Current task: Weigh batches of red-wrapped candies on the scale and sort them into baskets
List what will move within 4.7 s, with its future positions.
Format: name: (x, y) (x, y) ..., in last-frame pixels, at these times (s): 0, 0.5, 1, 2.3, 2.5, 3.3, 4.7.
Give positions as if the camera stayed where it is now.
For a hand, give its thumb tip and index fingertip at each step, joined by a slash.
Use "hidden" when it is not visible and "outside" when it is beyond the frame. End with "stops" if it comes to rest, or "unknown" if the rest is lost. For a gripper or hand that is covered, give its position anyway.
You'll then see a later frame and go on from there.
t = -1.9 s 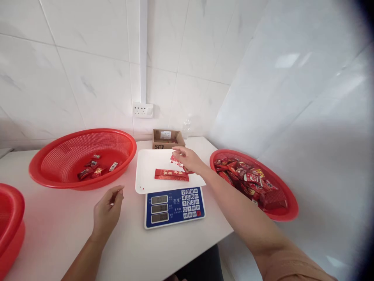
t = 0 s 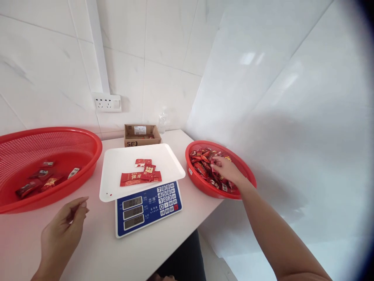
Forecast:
wide red snack packet: hidden (202, 164) (177, 159) (163, 168) stops
right hand: (212, 165)/(211, 158) (205, 167)/(205, 168) (180, 164)/(175, 158) (199, 176)/(199, 175) (200, 176)/(199, 174) (146, 174)/(144, 177) (195, 176)/(197, 173)

